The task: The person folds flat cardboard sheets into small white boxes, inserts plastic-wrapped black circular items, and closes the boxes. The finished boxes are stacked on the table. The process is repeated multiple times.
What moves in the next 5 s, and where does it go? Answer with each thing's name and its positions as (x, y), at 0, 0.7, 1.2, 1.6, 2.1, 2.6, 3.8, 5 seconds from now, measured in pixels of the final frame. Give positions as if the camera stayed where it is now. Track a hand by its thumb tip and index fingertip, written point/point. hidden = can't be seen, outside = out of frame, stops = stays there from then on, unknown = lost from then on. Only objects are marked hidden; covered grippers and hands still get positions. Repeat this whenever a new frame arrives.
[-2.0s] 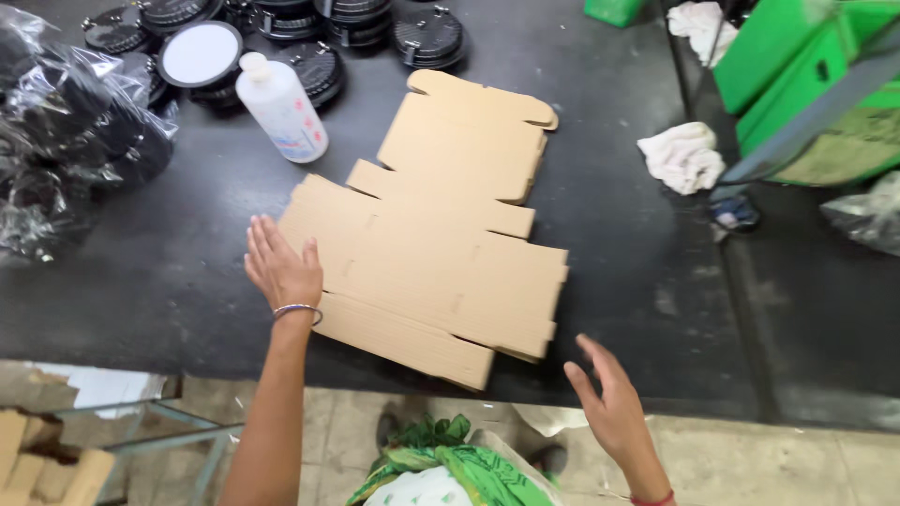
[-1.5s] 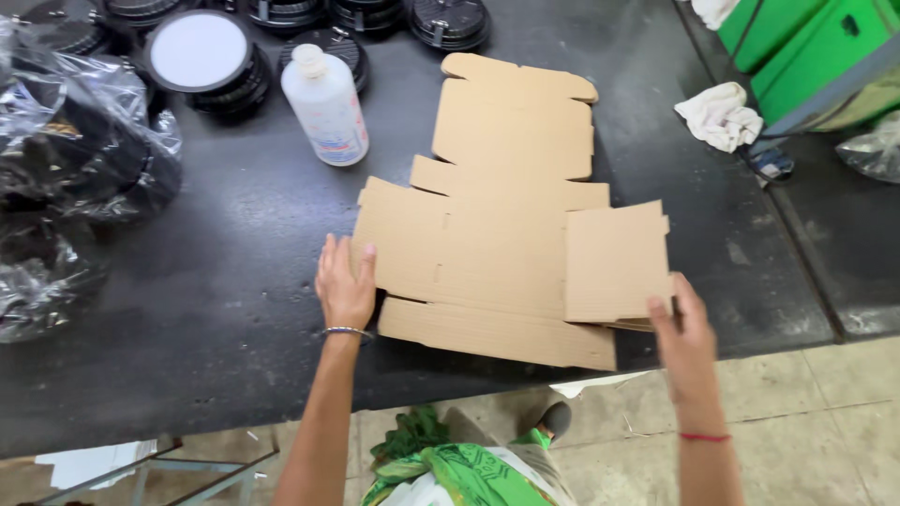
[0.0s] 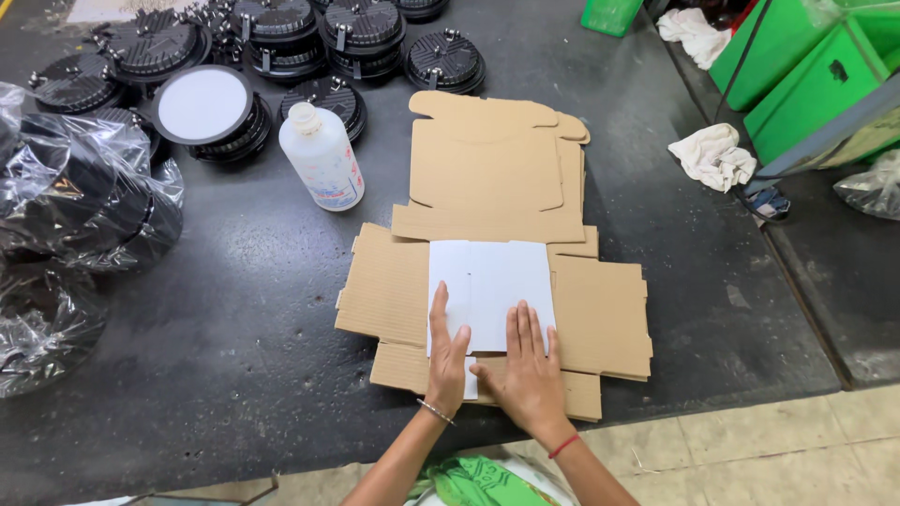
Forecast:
white and brown cardboard box: (488, 288) (498, 288) (492, 287) (492, 295) (495, 301) (498, 298) (517, 278) (506, 282)
left hand: (468, 329)/(442, 288) (444, 251)/(414, 234) (465, 245)/(455, 247) (393, 204)/(425, 227) (467, 443)/(451, 401) (434, 399)/(431, 364) (427, 227)/(442, 223) (451, 288)/(426, 268)
right hand: (472, 368)/(515, 311) (558, 261)/(560, 247) (530, 250)/(533, 249) (572, 224)/(547, 243) (543, 440)/(545, 413) (527, 395)/(505, 373) (544, 373)/(525, 356) (491, 388)/(505, 343)

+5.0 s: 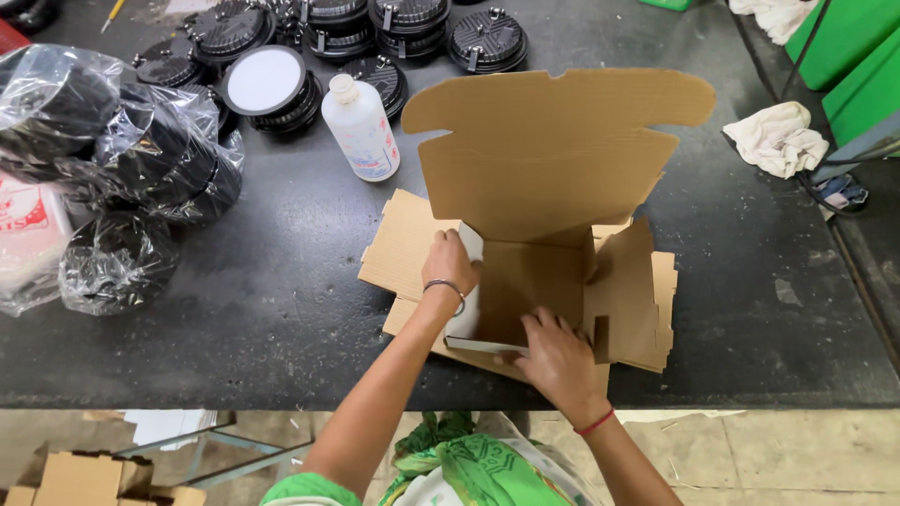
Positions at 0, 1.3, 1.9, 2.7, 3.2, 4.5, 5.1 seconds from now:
white and brown cardboard box: (532, 260) (524, 243) (545, 229) (557, 242) (520, 225) (523, 248) (517, 246)
left hand: (479, 264)/(456, 242) (462, 289)/(460, 246) (478, 308)/(491, 276) (517, 323)/(510, 297) (501, 321)/(490, 289) (483, 268)/(491, 252) (435, 267)/(457, 252)
right hand: (506, 360)/(524, 319) (544, 341)/(535, 320) (530, 332)/(524, 311) (519, 329)/(537, 326) (498, 318)/(516, 319) (620, 344)/(598, 293) (605, 363)/(584, 323)

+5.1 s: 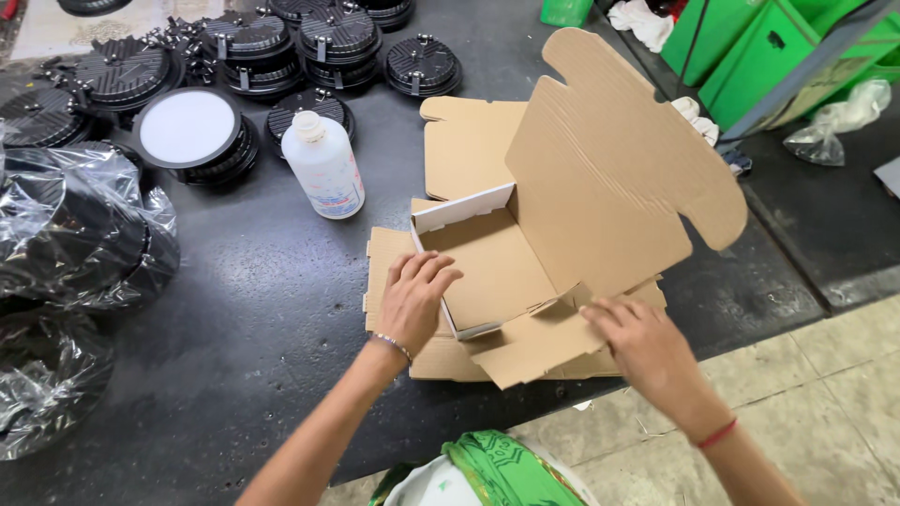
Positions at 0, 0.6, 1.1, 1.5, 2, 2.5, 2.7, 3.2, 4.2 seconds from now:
left hand: (438, 290)/(457, 271) (491, 303)/(474, 278) (498, 310)/(487, 294) (507, 320)/(500, 315) (503, 318)/(495, 317) (505, 321)/(493, 319) (503, 314)/(493, 298) (497, 305)/(498, 276) (525, 317)/(508, 328)
right hand: (617, 341)/(589, 310) (570, 271)/(551, 264) (567, 287)/(557, 271) (570, 289)/(556, 284) (571, 291)/(551, 287) (581, 294)/(555, 297) (566, 289)/(533, 283) (550, 287)/(518, 259) (524, 324)/(530, 309)

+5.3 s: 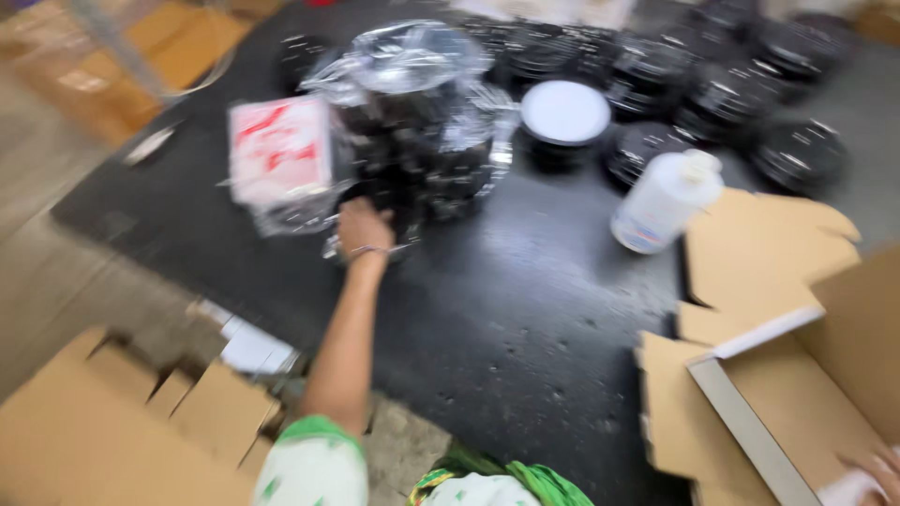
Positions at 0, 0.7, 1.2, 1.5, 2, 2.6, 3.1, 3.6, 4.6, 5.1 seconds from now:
white and brown cardboard box: (816, 394) (845, 389) (798, 378) (796, 354) (790, 297) (713, 375) (719, 399) (865, 400) (886, 394) (893, 399)
plastic-wrapped black circular item: (377, 218) outside outside outside outside hidden hidden hidden hidden hidden
left hand: (388, 207)/(359, 197) (823, 390)/(790, 362) (793, 409)/(775, 373) (785, 289)/(774, 255) (801, 248)/(785, 227) (696, 306)/(717, 313) (644, 378)/(711, 345) (870, 322)/(867, 260) outside (865, 307)/(898, 306)
right hand: (849, 475)/(831, 443) outside outside outside outside (876, 501)/(867, 467) outside/(844, 486) outside outside outside

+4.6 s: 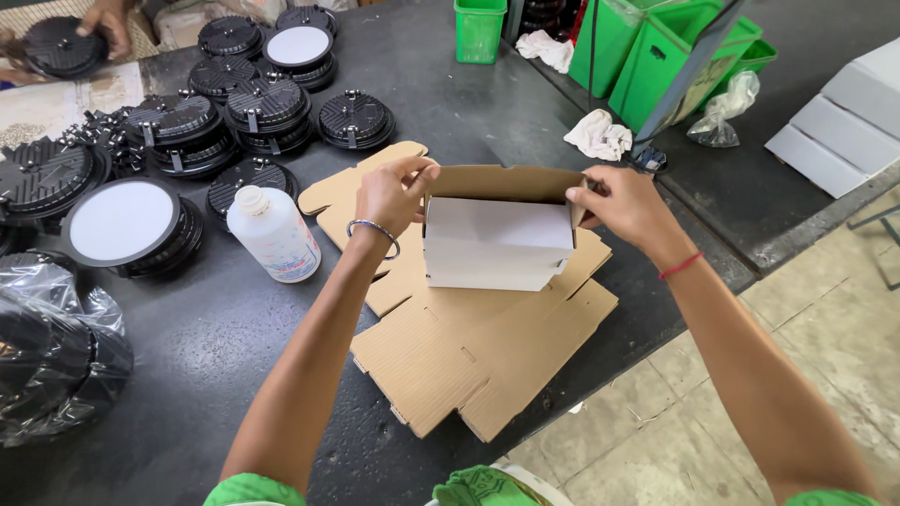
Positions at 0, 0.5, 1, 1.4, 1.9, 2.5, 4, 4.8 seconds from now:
white and brown cardboard box: (499, 236) (498, 240) (501, 245) (499, 244) (570, 239) (813, 155) hidden hidden
white and brown cardboard sheet: (457, 302) (457, 302) (457, 302) (457, 302) (457, 302) (457, 302) (457, 302) (504, 300)
left hand: (435, 168)/(433, 167) (424, 211)/(432, 199) (442, 241)/(439, 227) (458, 253)/(427, 173) (537, 267)/(530, 208) (759, 308)/(794, 281) (498, 328)/(457, 323) (398, 390)/(339, 394)
right hand: (572, 191)/(580, 198) (561, 242)/(572, 199) (568, 248)/(566, 226) (553, 259)/(575, 258) (639, 326)/(615, 314) outside/(871, 166) (755, 183)/(774, 147) (592, 271)/(604, 255)

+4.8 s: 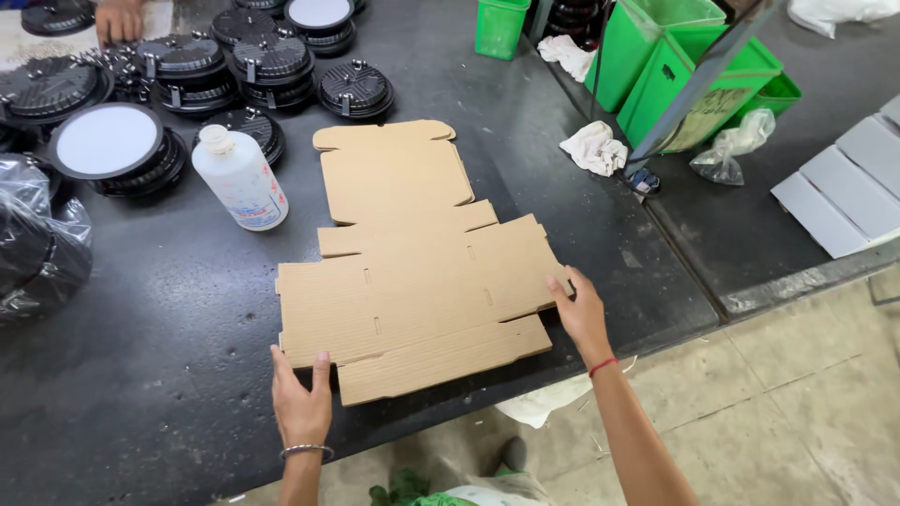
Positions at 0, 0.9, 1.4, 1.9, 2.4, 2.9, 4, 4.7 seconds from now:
white and brown cardboard sheet: (422, 281) (440, 277) (438, 276) (436, 278) (439, 277) (439, 281) stops
left hand: (324, 355)/(269, 347) (364, 364)/(360, 343) (462, 339)/(438, 300) (384, 318)/(371, 308) (390, 259)/(352, 248) (404, 240)/(401, 240) (447, 395)/(439, 367) (469, 332)/(461, 266)
right hand: (549, 280)/(568, 267) (567, 276)/(559, 275) (529, 276)/(513, 275) (426, 324)/(439, 290) (488, 244)/(496, 233) (459, 243)/(459, 236) (476, 389)/(484, 365) (435, 419)/(444, 362)

